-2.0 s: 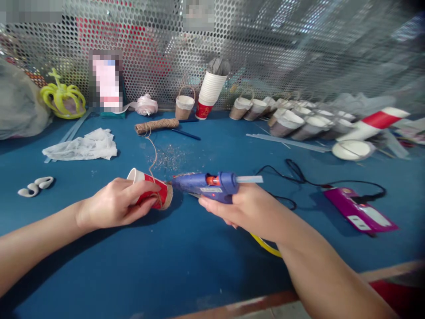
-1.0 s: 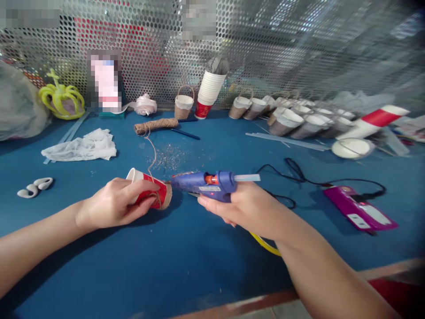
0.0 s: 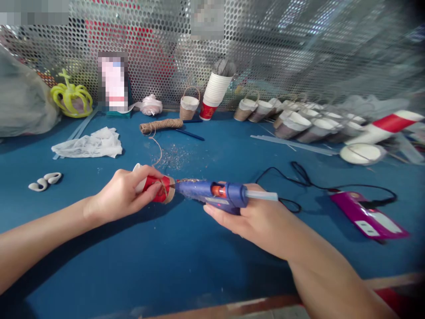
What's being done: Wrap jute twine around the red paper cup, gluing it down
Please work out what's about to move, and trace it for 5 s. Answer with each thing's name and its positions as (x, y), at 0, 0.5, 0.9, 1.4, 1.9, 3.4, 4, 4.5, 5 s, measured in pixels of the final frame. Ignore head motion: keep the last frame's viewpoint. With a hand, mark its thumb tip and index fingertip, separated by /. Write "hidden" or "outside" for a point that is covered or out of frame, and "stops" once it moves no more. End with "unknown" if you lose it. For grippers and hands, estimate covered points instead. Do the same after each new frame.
red paper cup: (155, 186) (155, 185) (155, 185) (155, 187) (156, 188) (154, 193) (157, 195) (159, 200) (158, 199)
blue hot glue gun: (214, 193) (213, 198) (213, 197) (214, 188) (209, 178) hidden hidden (209, 150) (209, 150)
left hand: (157, 183)/(161, 178) (158, 181)/(159, 177) (158, 180)/(159, 177) (157, 187)/(162, 184) (157, 189)/(162, 184) (158, 203)/(164, 201) (158, 186)/(158, 179) (159, 194)/(161, 189) (157, 201)/(159, 200)
right hand: (206, 206)/(226, 215) (206, 210)/(222, 219) (206, 209)/(225, 218) (208, 202)/(224, 216) (198, 193)/(214, 204) (184, 150)/(190, 162) (174, 157)/(181, 162) (169, 162)/(175, 166) (167, 166)/(175, 172)

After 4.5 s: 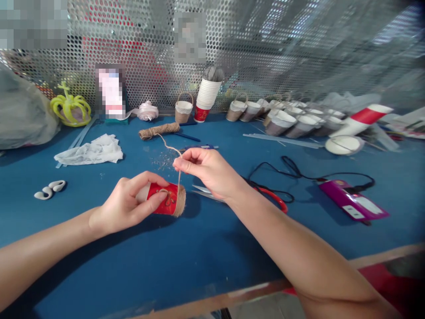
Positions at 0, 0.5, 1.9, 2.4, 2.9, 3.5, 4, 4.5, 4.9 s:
red paper cup: (164, 198) (164, 196) (161, 189) (159, 174) (157, 185) (158, 189) (162, 189) (157, 186) (156, 183)
blue hot glue gun: (207, 148) (207, 148) (207, 148) (207, 148) (207, 148) (207, 148) (206, 150) (211, 140) (209, 173)
left hand: (163, 193)/(165, 188) (163, 198)/(165, 198) (162, 200)/(164, 195) (157, 179)/(155, 156) (160, 179)/(166, 172) (161, 185)/(167, 170) (163, 184)/(167, 179) (157, 177)/(162, 174) (157, 174)/(159, 172)
right hand: (170, 163)/(176, 166) (169, 167)/(176, 171) (174, 155)/(174, 167) (174, 167)/(183, 176) (170, 186)/(181, 193) (172, 176)/(156, 177) (208, 158)/(208, 155) (204, 158)/(209, 160) (201, 189)/(208, 194)

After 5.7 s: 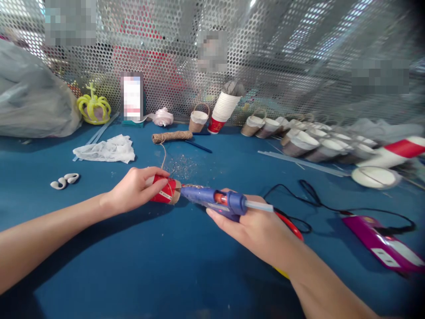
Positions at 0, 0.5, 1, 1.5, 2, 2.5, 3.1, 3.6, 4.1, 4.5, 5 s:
left hand: (167, 179)/(167, 177) (166, 180)/(167, 178) (166, 182)/(169, 178) (166, 186)/(171, 179) (165, 187)/(170, 179) (166, 186)/(170, 179) (166, 182)/(167, 178) (166, 185)/(169, 179) (165, 191)/(173, 185) stops
right hand: (215, 208)/(211, 215) (213, 213)/(216, 222) (215, 205)/(217, 215) (215, 202)/(215, 211) (215, 205)/(227, 219) (214, 203)/(220, 216) (213, 215)/(219, 223) (216, 210)/(215, 218) (211, 204)/(220, 212) (209, 202)/(221, 214) (214, 205)/(228, 219)

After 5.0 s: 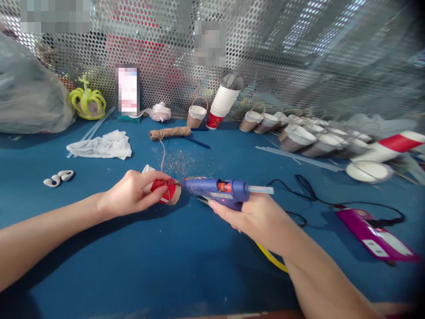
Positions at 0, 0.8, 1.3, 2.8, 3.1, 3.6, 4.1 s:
blue hot glue gun: (219, 190) (217, 187) (219, 192) (211, 157) (219, 160) stops
roll of jute twine: (170, 133) (170, 133) (170, 133) (170, 133) (170, 133) (171, 136) (178, 149)
left hand: (162, 187)/(170, 180) (162, 187)/(169, 181) (162, 187)/(170, 179) (161, 186)/(168, 178) (162, 188)/(170, 181) (166, 182)/(169, 170) (169, 184)/(171, 174)
right hand: (212, 201)/(226, 214) (209, 198)/(222, 210) (213, 204)/(229, 220) (213, 157)/(219, 165) (165, 159)/(166, 174) (183, 151)/(183, 158) (185, 154)/(187, 162)

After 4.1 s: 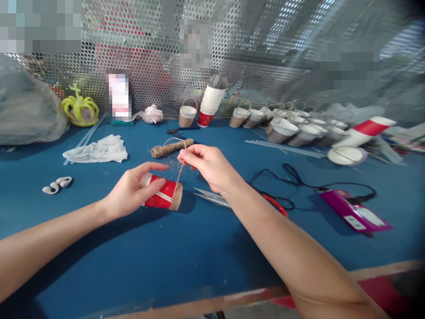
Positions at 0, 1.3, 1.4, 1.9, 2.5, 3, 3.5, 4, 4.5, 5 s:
red paper cup: (162, 193) (165, 197) (165, 196) (165, 197) (160, 185) (158, 172) (160, 186) (159, 188) (159, 189) (162, 190)
left hand: (165, 181)/(167, 172) (164, 193)/(171, 182) (164, 194)/(171, 182) (163, 197)/(173, 186) (161, 171)/(162, 166) (160, 173)/(160, 160) (166, 176)/(168, 166) (165, 175)/(164, 169) (166, 175)/(165, 170) (167, 179)/(168, 170)
right hand: (178, 151)/(181, 159) (173, 164)/(176, 172) (172, 166)/(176, 173) (169, 171)/(174, 179) (174, 160)/(180, 172) (172, 170)/(181, 176) (179, 186)/(187, 190) (177, 194)/(183, 189) (176, 193)/(181, 189) (184, 178)/(176, 178)

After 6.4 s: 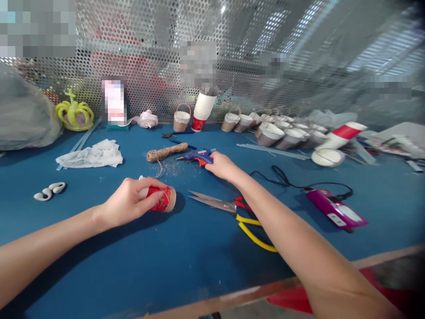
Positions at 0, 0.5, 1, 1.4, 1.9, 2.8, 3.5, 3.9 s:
blue hot glue gun: (201, 157) (212, 171) (211, 185) (212, 187) (213, 188) (213, 192) (213, 196) (211, 189)
right hand: (206, 168)/(205, 162) (208, 188)/(206, 188) (204, 197)/(214, 204) (205, 200)/(216, 208) (207, 202)/(216, 209) (208, 208)/(228, 220) (210, 210)/(230, 221) (206, 203)/(223, 216)

